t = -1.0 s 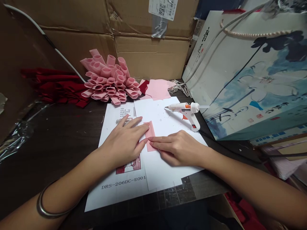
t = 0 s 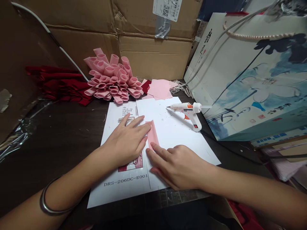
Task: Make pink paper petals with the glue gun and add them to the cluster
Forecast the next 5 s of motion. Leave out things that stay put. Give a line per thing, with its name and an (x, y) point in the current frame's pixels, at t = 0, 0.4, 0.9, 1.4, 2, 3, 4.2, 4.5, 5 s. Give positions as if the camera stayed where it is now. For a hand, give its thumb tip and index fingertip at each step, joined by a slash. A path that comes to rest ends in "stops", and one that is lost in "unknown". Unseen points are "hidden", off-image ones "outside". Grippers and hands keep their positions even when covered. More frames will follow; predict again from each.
folded pink paper petal: (152, 135) (152, 135) (153, 135) (153, 135) (153, 135) (155, 137) (154, 124) (150, 126) (149, 134)
left hand: (146, 136)/(153, 126) (144, 135)/(150, 126) (142, 134)/(151, 123) (152, 130)/(152, 125) (151, 130)/(152, 126) (153, 128)/(152, 122) (151, 123)/(149, 127) (144, 120)/(144, 116) (158, 138)/(159, 127)
right hand: (153, 171)/(149, 153) (149, 176)/(148, 155) (150, 176)/(150, 157) (150, 171)/(150, 158) (149, 173)/(152, 157) (157, 135)/(157, 125) (166, 119)/(166, 128) (163, 123)/(164, 130) (165, 128)/(162, 128)

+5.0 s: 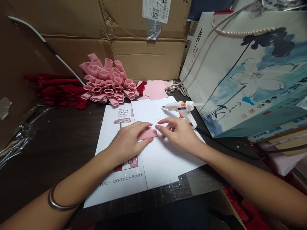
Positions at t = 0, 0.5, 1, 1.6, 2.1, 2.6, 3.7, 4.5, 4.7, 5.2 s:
folded pink paper petal: (143, 134) (143, 134) (144, 134) (142, 135) (142, 136) (143, 135) (142, 135) (147, 128) (148, 128) (149, 131)
white hot glue gun: (182, 109) (183, 109) (189, 117) (178, 124) (176, 126) (175, 124) (186, 109) (183, 111) stops
left hand: (152, 138)/(153, 127) (154, 136)/(154, 131) (153, 136)/(153, 132) (152, 134)/(149, 138) (151, 137)/(150, 139) (151, 137)/(150, 139) (150, 136)/(150, 134) (140, 133)/(149, 129) (139, 137)/(149, 132) (141, 138)/(149, 135)
right hand: (158, 128)/(157, 128) (184, 117)/(195, 100) (187, 122)/(191, 130) (177, 131)/(182, 134) (175, 133)/(176, 132) (174, 131)/(179, 132) (182, 112)/(184, 119) (155, 137)/(153, 128) (157, 134)/(151, 133) (156, 140)/(150, 141)

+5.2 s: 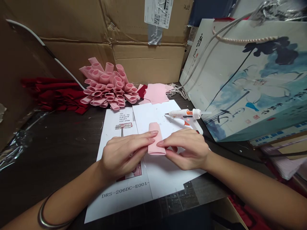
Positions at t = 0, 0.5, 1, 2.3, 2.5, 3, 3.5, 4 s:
folded pink paper petal: (155, 139) (155, 142) (154, 139) (147, 130) (150, 130) (152, 130) (153, 130) (152, 132)
left hand: (146, 146)/(156, 143) (148, 153)/(159, 153) (146, 147)/(157, 148) (153, 144)/(152, 156) (155, 143)/(149, 155) (157, 143)/(152, 152) (157, 146)/(155, 154) (155, 147)/(153, 156)
right hand: (163, 148)/(157, 150) (163, 151)/(160, 154) (162, 148)/(158, 149) (151, 149)/(155, 154) (151, 151)/(154, 149) (153, 149)/(158, 147) (153, 146)/(159, 148) (151, 156)/(158, 151)

